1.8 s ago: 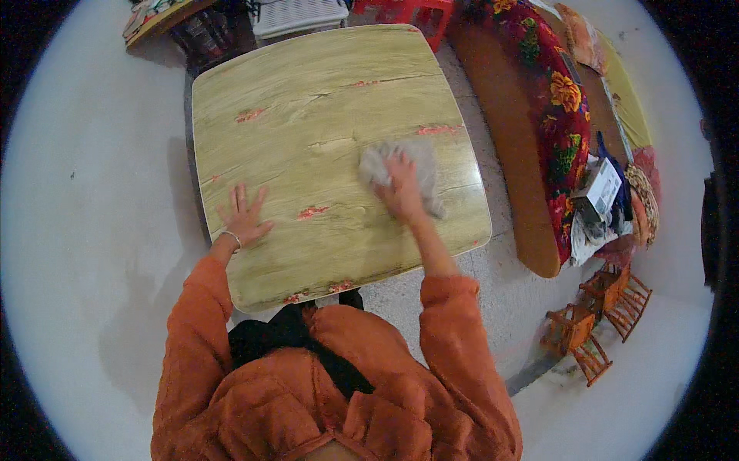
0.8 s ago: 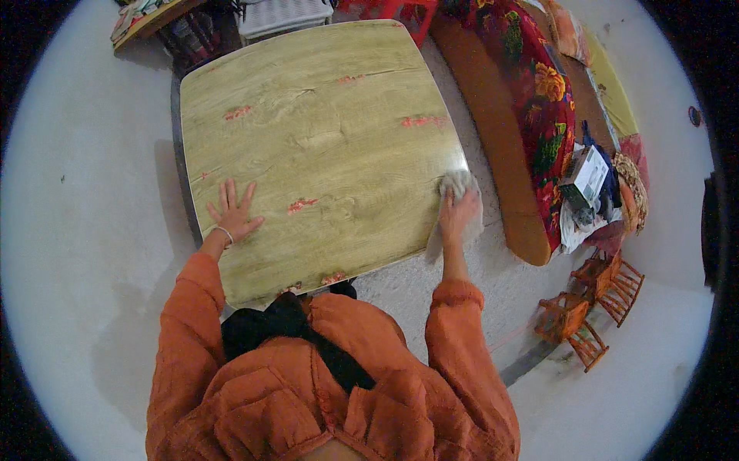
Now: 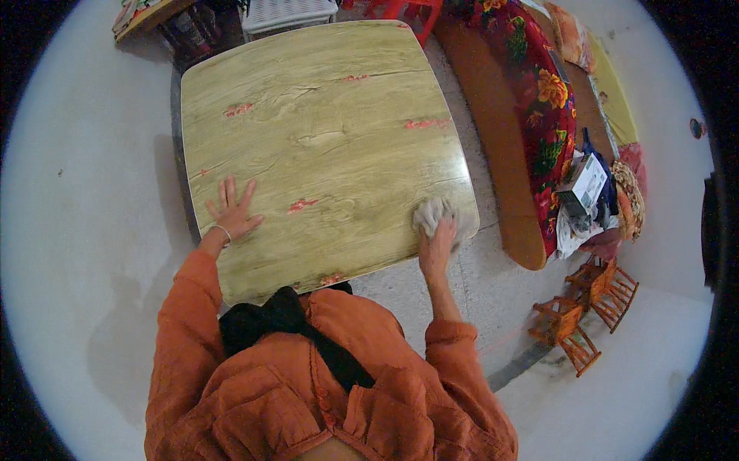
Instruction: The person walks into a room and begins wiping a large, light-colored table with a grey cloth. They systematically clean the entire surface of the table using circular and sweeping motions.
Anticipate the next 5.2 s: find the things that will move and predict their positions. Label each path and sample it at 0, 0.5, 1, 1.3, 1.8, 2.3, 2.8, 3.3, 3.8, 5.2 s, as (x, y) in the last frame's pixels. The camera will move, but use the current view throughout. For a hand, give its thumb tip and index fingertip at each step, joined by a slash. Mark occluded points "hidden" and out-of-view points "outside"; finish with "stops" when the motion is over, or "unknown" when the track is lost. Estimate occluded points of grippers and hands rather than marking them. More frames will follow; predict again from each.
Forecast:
grey cloth: (438, 221) (441, 161) (448, 152) (365, 145) (449, 161) (356, 187) (373, 140) (416, 134) (368, 194) (428, 231)
right hand: (422, 226)/(441, 215) (419, 160)/(435, 147) (429, 143)/(449, 134) (349, 161)/(354, 135) (433, 151)/(454, 144) (343, 208)/(341, 179) (350, 150)/(360, 128) (393, 127)/(412, 115) (361, 214)/(363, 187) (415, 242)/(438, 226)

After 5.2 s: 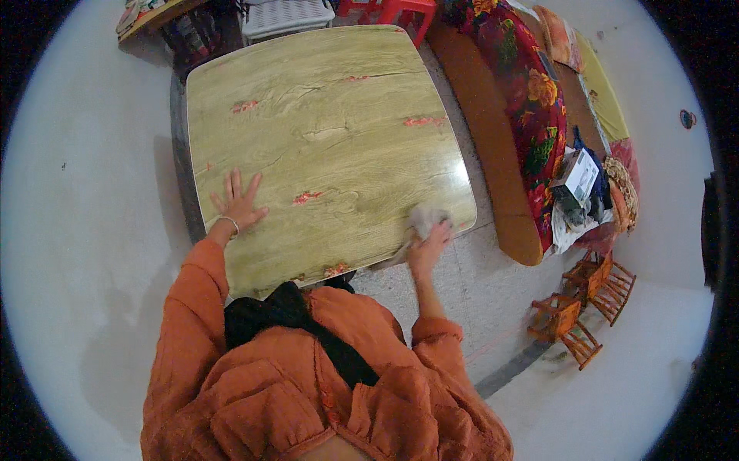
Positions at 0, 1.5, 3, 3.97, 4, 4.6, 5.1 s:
grey cloth: (427, 224) (456, 187) (381, 188) (395, 232) (404, 225) (413, 221) (393, 229)
right hand: (415, 234)/(437, 218) (444, 184)/(466, 174) (369, 206)/(377, 180) (385, 250)/(393, 223) (391, 239)/(402, 214) (397, 233)/(412, 210) (380, 244)/(392, 217)

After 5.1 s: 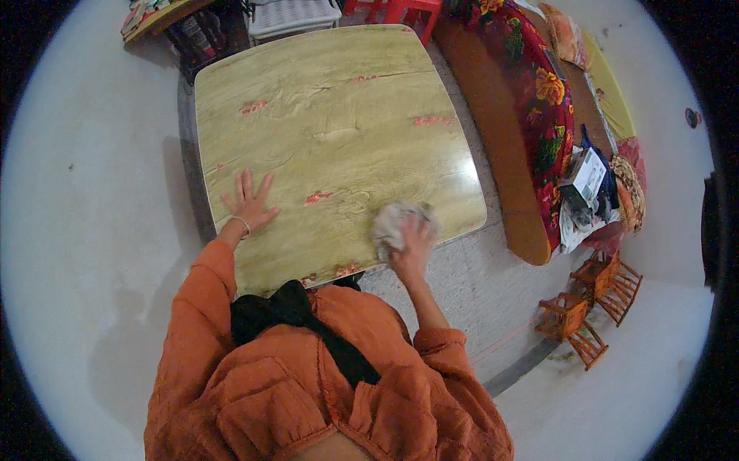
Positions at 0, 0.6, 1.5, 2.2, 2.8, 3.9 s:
grey cloth: (404, 229) (386, 174) (359, 154) (337, 150) (410, 183) (330, 255)
right hand: (391, 244)/(404, 217) (374, 188)/(379, 162) (351, 177)/(348, 148) (325, 173)/(325, 145) (391, 191)/(405, 169) (333, 275)/(322, 248)

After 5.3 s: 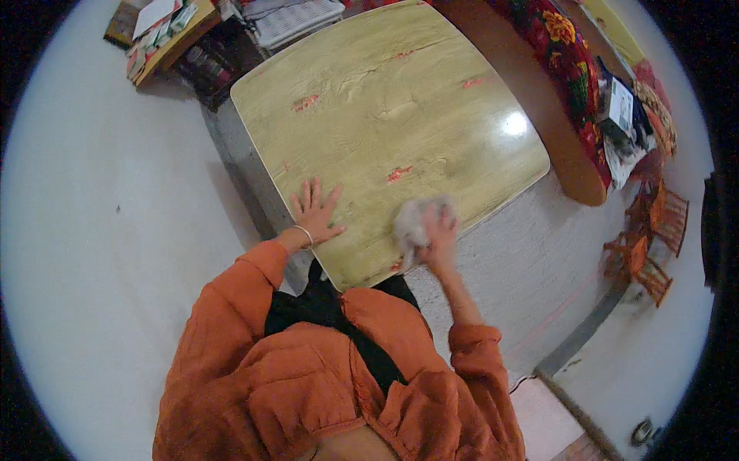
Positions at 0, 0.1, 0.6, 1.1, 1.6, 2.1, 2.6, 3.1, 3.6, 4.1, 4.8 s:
grey cloth: (424, 225) (446, 201) (391, 253) (361, 258) (358, 249) (348, 241) (350, 224) (341, 200) (397, 185) (415, 227) (377, 194)
left hand: (340, 229)/(335, 187) (334, 220)/(334, 177) (310, 173)/(305, 127) (309, 171)/(302, 125) (301, 147)/(321, 109) (248, 130)/(301, 157) (115, 98)/(131, 141) (141, 83)/(173, 100) (323, 84)/(345, 68) (278, 95)/(286, 64) (274, 101)/(287, 61)
right hand: (414, 239)/(418, 212) (425, 204)/(441, 179) (379, 265)/(390, 234) (347, 276)/(350, 245) (339, 258)/(358, 235) (320, 236)/(344, 231) (331, 218)/(361, 212) (328, 208)/(346, 186) (377, 183)/(401, 173) (402, 209)/(428, 210) (359, 199)/(381, 183)

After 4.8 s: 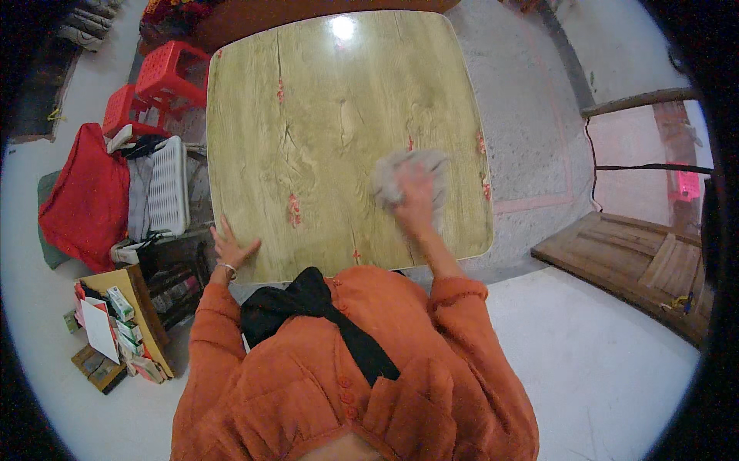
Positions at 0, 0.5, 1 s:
grey cloth: (410, 182) (443, 192) (469, 218)
right hand: (406, 201)/(403, 174) (422, 200)/(434, 177) (452, 214)/(476, 201)

